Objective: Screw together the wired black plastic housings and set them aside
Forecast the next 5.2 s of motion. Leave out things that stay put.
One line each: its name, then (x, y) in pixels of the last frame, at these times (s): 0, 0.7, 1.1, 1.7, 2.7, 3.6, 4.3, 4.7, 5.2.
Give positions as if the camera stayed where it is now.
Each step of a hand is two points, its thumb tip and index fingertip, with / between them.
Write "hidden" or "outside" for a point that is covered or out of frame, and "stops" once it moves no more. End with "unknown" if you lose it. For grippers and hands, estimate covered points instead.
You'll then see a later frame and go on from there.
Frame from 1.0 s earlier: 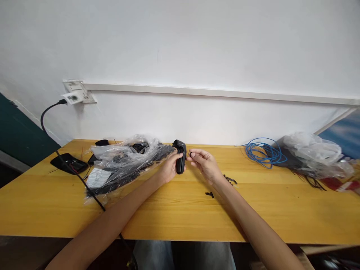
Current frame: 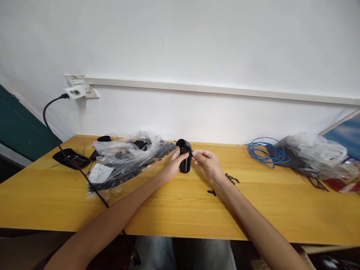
black plastic housing with wires: (184, 155) (185, 157) (189, 151) (188, 151) (189, 159) (190, 157) (190, 161) (192, 162) (193, 160)
left hand: (191, 153)/(189, 151) (192, 158)/(191, 150) (194, 160)/(191, 146) (189, 162)/(190, 144) (188, 165)/(190, 155) (186, 167)/(192, 148) (187, 165)/(192, 153) (189, 169)/(195, 153) (189, 170)/(195, 152)
right hand: (192, 153)/(193, 152) (190, 158)/(188, 146) (193, 155)/(195, 143) (190, 161)/(193, 142) (189, 171)/(190, 146) (191, 168)/(195, 145) (189, 171)/(188, 150) (191, 173)/(190, 151) (193, 172)/(195, 143)

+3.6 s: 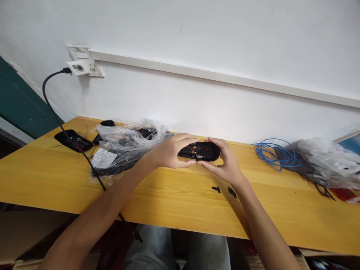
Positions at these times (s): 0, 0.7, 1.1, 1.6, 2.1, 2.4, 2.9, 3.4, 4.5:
left hand: (194, 161)/(203, 142) (194, 159)/(200, 148) (196, 163)/(205, 147) (197, 165)/(205, 147) (198, 160)/(199, 152) (198, 157)/(198, 152) (196, 157)/(198, 146) (195, 158)/(201, 141) unknown
right hand: (199, 163)/(208, 139) (196, 166)/(199, 144) (199, 168)/(201, 145) (201, 167)/(207, 137) (203, 160)/(207, 135) (202, 156)/(209, 133) (202, 157)/(208, 133) (202, 160)/(210, 137) (197, 163)/(198, 141)

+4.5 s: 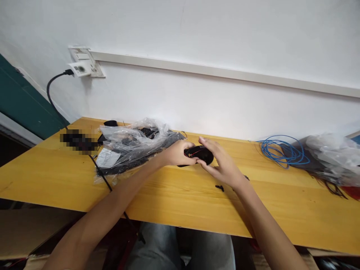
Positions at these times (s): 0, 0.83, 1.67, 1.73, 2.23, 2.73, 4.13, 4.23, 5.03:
black plastic housing with wires: (199, 154) (183, 143) (185, 146) (186, 146) (187, 147) (189, 148) (197, 144) (198, 144) (202, 150)
right hand: (199, 161)/(200, 138) (203, 148)/(202, 145) (200, 144)/(197, 142) (200, 144)/(198, 142) (199, 146)/(198, 144) (198, 147)/(198, 147) (203, 158)/(211, 132) (204, 160)/(211, 132) (203, 162)/(210, 138)

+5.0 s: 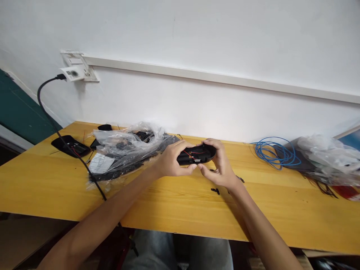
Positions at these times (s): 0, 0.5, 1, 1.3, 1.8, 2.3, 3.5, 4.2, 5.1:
left hand: (193, 165)/(197, 150) (188, 163)/(193, 147) (192, 160)/(196, 145) (192, 158)/(194, 146) (194, 158)/(197, 145) (192, 165)/(198, 146) (196, 159)/(199, 143) (194, 158)/(198, 148) (195, 159)/(201, 146)
right hand: (199, 166)/(205, 143) (195, 169)/(201, 139) (198, 155)/(202, 141) (196, 158)/(200, 144) (198, 156)/(202, 146) (196, 167)/(206, 139) (201, 156)/(207, 144) (198, 157)/(203, 148) (200, 156)/(202, 143)

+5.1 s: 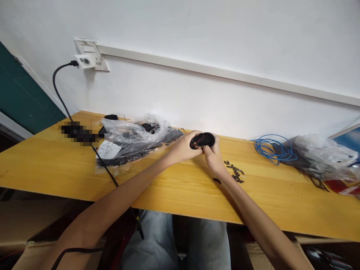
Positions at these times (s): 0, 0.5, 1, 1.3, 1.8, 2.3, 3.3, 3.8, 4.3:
black plastic housing with wires: (202, 140) (203, 142) (204, 144) (204, 144) (203, 138) (221, 133) (250, 142) (251, 139) (253, 143)
left hand: (199, 149)/(205, 137) (197, 151)/(204, 134) (199, 156)/(207, 140) (194, 151)/(206, 140) (193, 139)/(197, 143) (199, 139)/(202, 136) unknown
right hand: (204, 146)/(206, 134) (203, 152)/(212, 127) (199, 160)/(215, 127) (200, 158)/(210, 132) (203, 146)/(204, 129) (221, 131)/(219, 124) (240, 137)/(239, 132) (248, 126)/(229, 129) (242, 144)/(249, 137)

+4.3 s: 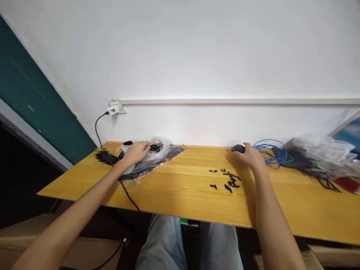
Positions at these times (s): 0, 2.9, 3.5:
black plastic housing with wires: (240, 149) (244, 157) (244, 157)
black plastic housing with wires: (127, 145) (183, 153) (188, 157)
left hand: (150, 147)/(149, 145) (186, 150)/(188, 151) (190, 156)/(190, 154)
right hand: (235, 152)/(242, 145) (205, 156)/(204, 154) (200, 153)/(200, 153)

